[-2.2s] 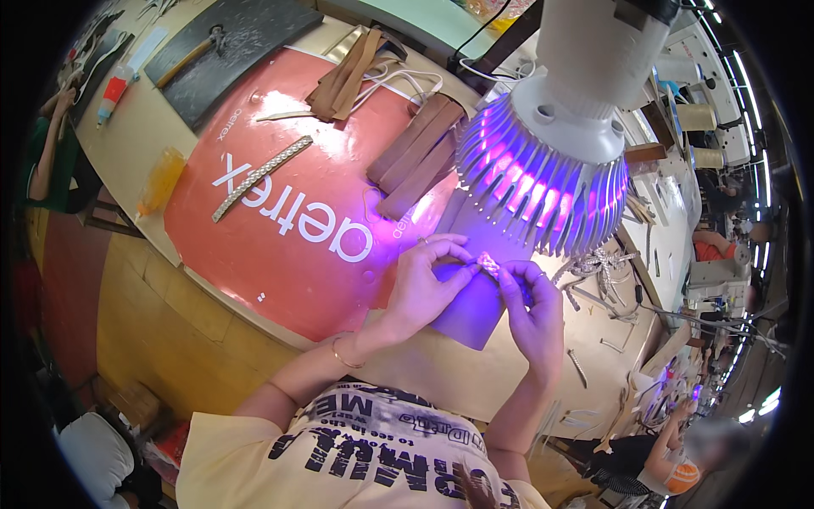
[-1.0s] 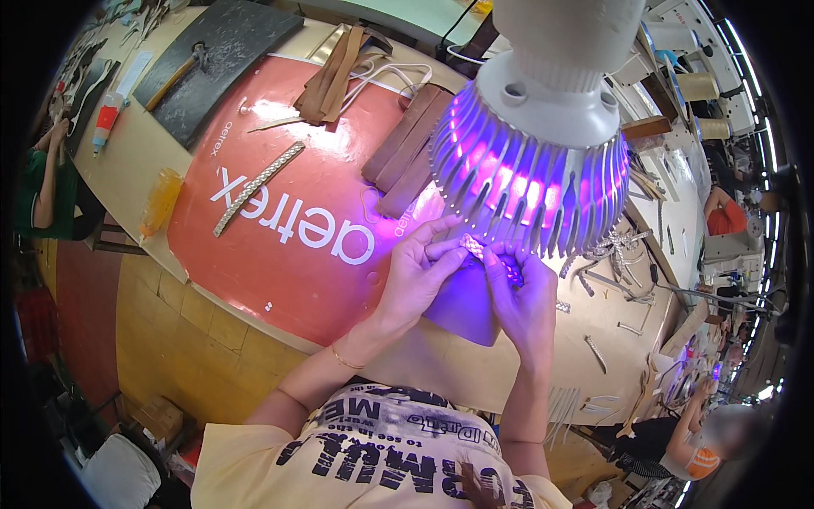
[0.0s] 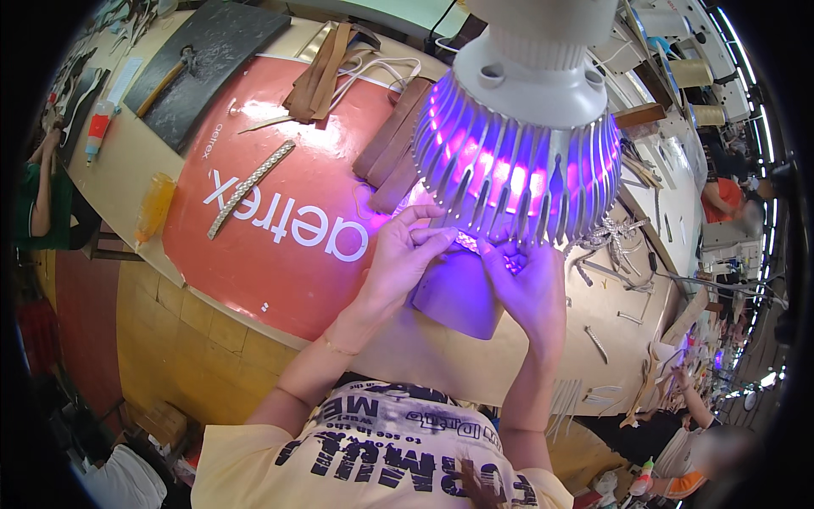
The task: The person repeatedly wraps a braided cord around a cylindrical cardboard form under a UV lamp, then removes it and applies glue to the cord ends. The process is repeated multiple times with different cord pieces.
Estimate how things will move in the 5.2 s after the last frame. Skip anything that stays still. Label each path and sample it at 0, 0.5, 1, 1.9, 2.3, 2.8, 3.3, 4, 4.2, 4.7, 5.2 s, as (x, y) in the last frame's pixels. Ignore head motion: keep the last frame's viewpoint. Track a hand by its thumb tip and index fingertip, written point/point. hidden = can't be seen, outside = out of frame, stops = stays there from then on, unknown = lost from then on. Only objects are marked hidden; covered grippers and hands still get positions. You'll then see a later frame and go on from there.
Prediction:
metallic braided cord: (483, 249) (485, 247) (496, 249) (496, 260) (483, 259) (472, 262) (466, 259) (503, 260) (501, 251) (494, 238) (460, 268)
brown leather strip: hidden hidden hidden (484, 260) (480, 249) (472, 253) (468, 253) (494, 263) (499, 255) (490, 241) (460, 270)
left hand: (449, 233)/(442, 213) (455, 231)/(440, 226) (457, 261)/(467, 235) (444, 264)/(460, 237) (437, 278)/(472, 248) (430, 277)/(462, 248) (427, 281)/(460, 248) (447, 270)/(481, 250) (471, 255)/(496, 226) (484, 276)/(490, 220) (423, 264)/(419, 249)
right hand: (486, 244)/(493, 240) (487, 243)/(504, 246) (482, 240)/(502, 229) (522, 268)/(526, 276) (505, 267)/(507, 280) (495, 270)/(485, 281) (496, 267)/(498, 262) (555, 301)/(570, 281) (515, 279)/(533, 253) (512, 284)/(520, 248) (489, 287)/(508, 265)

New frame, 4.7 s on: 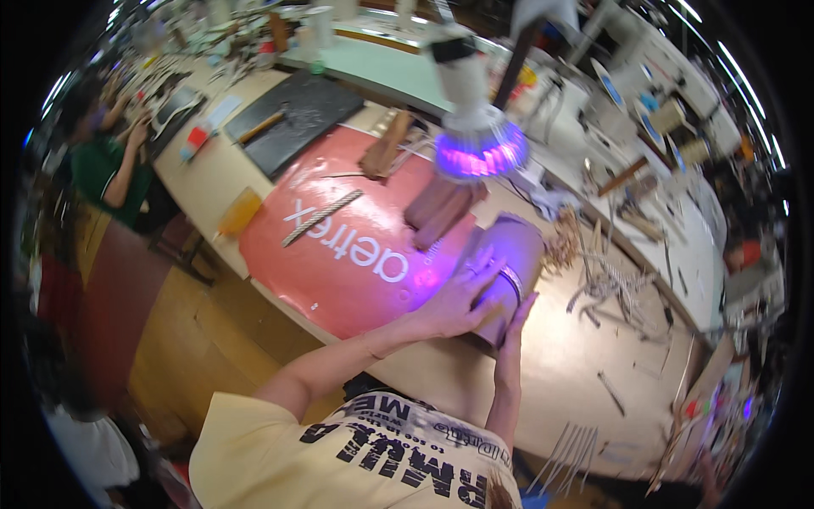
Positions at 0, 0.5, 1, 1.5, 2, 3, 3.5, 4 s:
metallic braided cord: (506, 274) (476, 288) (334, 226) (333, 253) stops
brown leather strip: (504, 276) (476, 289) (334, 226) (333, 253) stops
metallic braided cord: hidden hidden hidden (616, 455) (614, 456) (575, 300) (544, 281) (551, 275)
left hand: (496, 300)/(502, 256) (447, 280)/(445, 272) (313, 230)/(296, 210) (416, 289)/(414, 267) (404, 280)/(402, 261) (416, 265)/(419, 244) (479, 287)/(484, 279) (482, 289)/(484, 265)
right hand: (521, 311)/(532, 292) (498, 303)/(514, 288) (553, 355)/(564, 350) (601, 464)/(603, 464) (601, 466)/(608, 459) (620, 302)/(624, 295) (580, 278)/(580, 267) (577, 277)/(572, 255)

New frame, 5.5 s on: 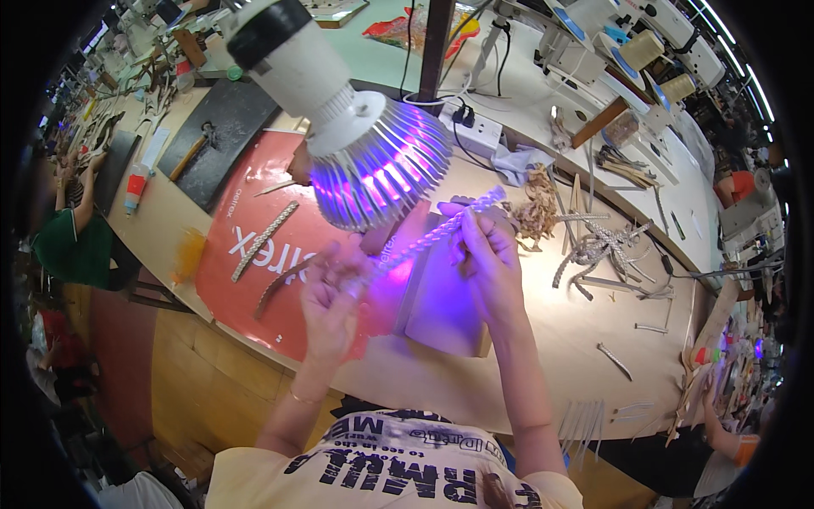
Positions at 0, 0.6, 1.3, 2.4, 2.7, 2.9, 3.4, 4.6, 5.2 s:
metallic braided cord: (435, 234) (409, 280) (569, 369) (545, 293) (542, 275) (513, 281) (469, 274) (457, 265) (457, 266)
brown leather strip: hidden hidden hidden (496, 282) (469, 269) (469, 269) (458, 260) (442, 271) (455, 272)
left hand: (357, 287)/(337, 246) (331, 241)/(337, 226) (403, 166)/(410, 158) (457, 280)/(468, 270) (435, 274)/(432, 247) (446, 274)/(436, 251) (449, 272)/(453, 257) (425, 263)/(441, 257) (435, 257)/(443, 260)
right hand: (465, 217)/(441, 209) (405, 247)/(388, 254) (601, 335)/(585, 348) (544, 303)/(533, 311) (546, 283)/(541, 288) (520, 287)/(515, 292) (466, 274)/(469, 277) (458, 262)/(464, 271) (468, 266)/(487, 236)

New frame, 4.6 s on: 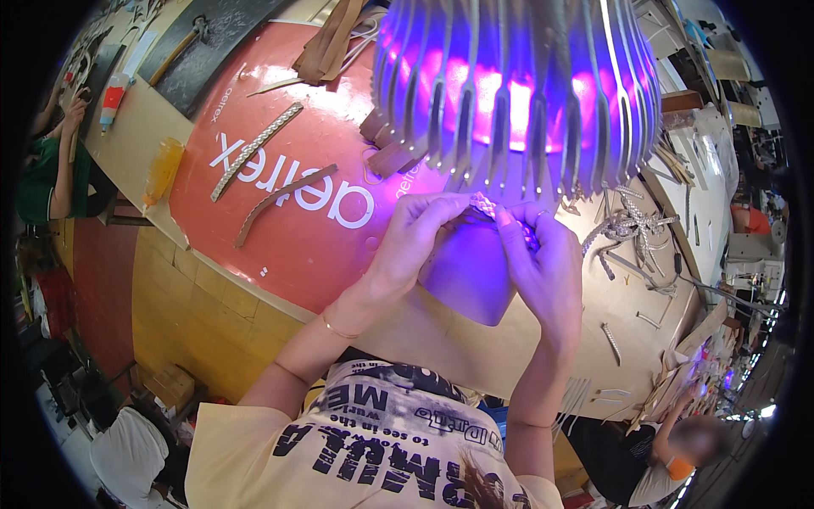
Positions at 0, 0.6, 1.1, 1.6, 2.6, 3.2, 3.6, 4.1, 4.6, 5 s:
metallic braided cord: (502, 216) (497, 214) (498, 215) (500, 217) (521, 228) (514, 229) (508, 229) (496, 234) (509, 245) (510, 248)
brown leather strip: (478, 216) (489, 219) (490, 220) (497, 224) (513, 232) (512, 219) (507, 220) (494, 243) (503, 250) (503, 254)
left hand: (463, 205)/(481, 200) (469, 196)/(476, 202) (473, 199)/(474, 205) (471, 199)/(469, 194) (483, 252)/(493, 207) (476, 253)/(496, 214) (472, 255)/(504, 222) (464, 276)/(488, 234) (481, 297)/(499, 249) (484, 299)/(503, 240)
right hand: (503, 212)/(503, 222) (512, 218)/(537, 187) (513, 221)/(535, 197) (515, 224)/(535, 198) (542, 238)/(545, 248) (536, 238)/(537, 248) (523, 238)/(524, 262) (511, 233)/(512, 250) (537, 254)/(539, 270) (531, 262)/(529, 274)

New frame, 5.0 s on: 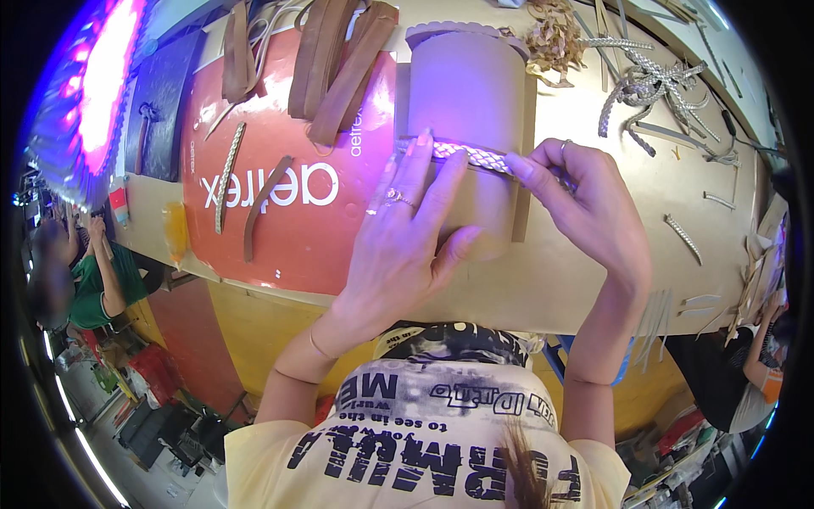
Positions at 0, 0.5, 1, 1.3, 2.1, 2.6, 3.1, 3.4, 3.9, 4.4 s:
metallic braided cord: (481, 158) (472, 159) (456, 142) (456, 144) (467, 147) (466, 151) (465, 153) (467, 153) (462, 157) (471, 146)
brown leather strip: (477, 168) (464, 149) (455, 152) (458, 155) (467, 158) (466, 161) (465, 142) (467, 143) (462, 147) (472, 136)
left hand: (473, 230)/(457, 152) (469, 224)/(470, 160) (466, 231)/(447, 158) (488, 236)/(475, 151) (490, 239)/(479, 156) (485, 241)/(478, 157) (486, 242)/(479, 157) (486, 244)/(478, 158) (486, 247)/(476, 162) (487, 235)/(474, 156)
right hand: (516, 165)/(529, 180) (500, 164)/(530, 194) (483, 134)/(510, 168) (493, 137)/(515, 166) (514, 146)/(524, 161) (512, 150)/(521, 167) (516, 151)/(531, 168) (517, 150)/(528, 168) (507, 153)/(520, 176) (535, 128)/(549, 164)

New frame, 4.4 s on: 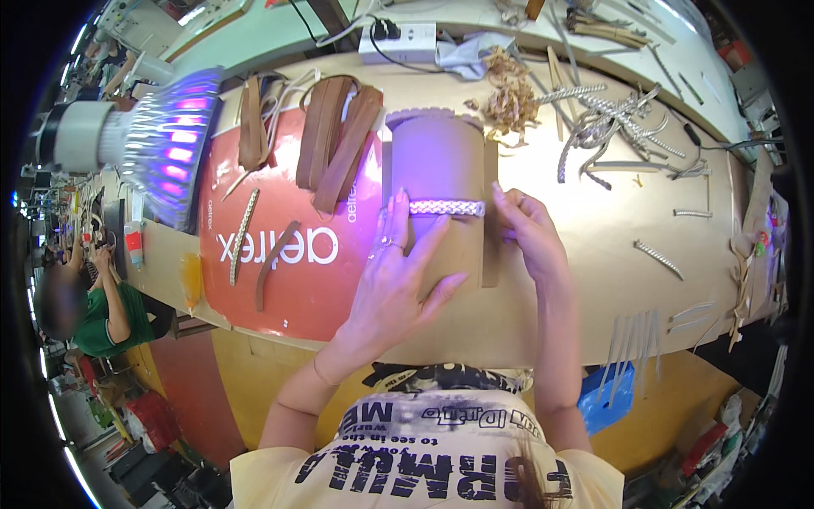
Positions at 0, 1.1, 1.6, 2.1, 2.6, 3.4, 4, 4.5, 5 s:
metallic braided cord: (443, 207) (431, 226) (455, 212) (289, 253) (263, 265) (268, 270) stops
brown leather strip: (443, 200) (432, 233) (455, 220) (289, 253) (263, 265) (268, 270) stops
braided strap with brown backing: (242, 235) (242, 235) (242, 235) (242, 235) (242, 235) (248, 231) (458, 213) (436, 198) (476, 168)
left hand: (459, 279)/(442, 216) (453, 293)/(421, 218) (449, 242)/(427, 203) (283, 259)/(283, 261) (280, 254)/(256, 243) (259, 225)/(250, 219) (459, 194)/(458, 176) (392, 181)/(406, 184) (468, 210)/(474, 161)
right hand: (495, 186)/(511, 215) (453, 277)/(477, 209) (491, 242)/(513, 199) (560, 245)/(567, 218) (546, 241)/(552, 220) (538, 248)/(544, 226) (506, 181)/(499, 166) (501, 174)/(496, 167) (472, 180)/(484, 76)

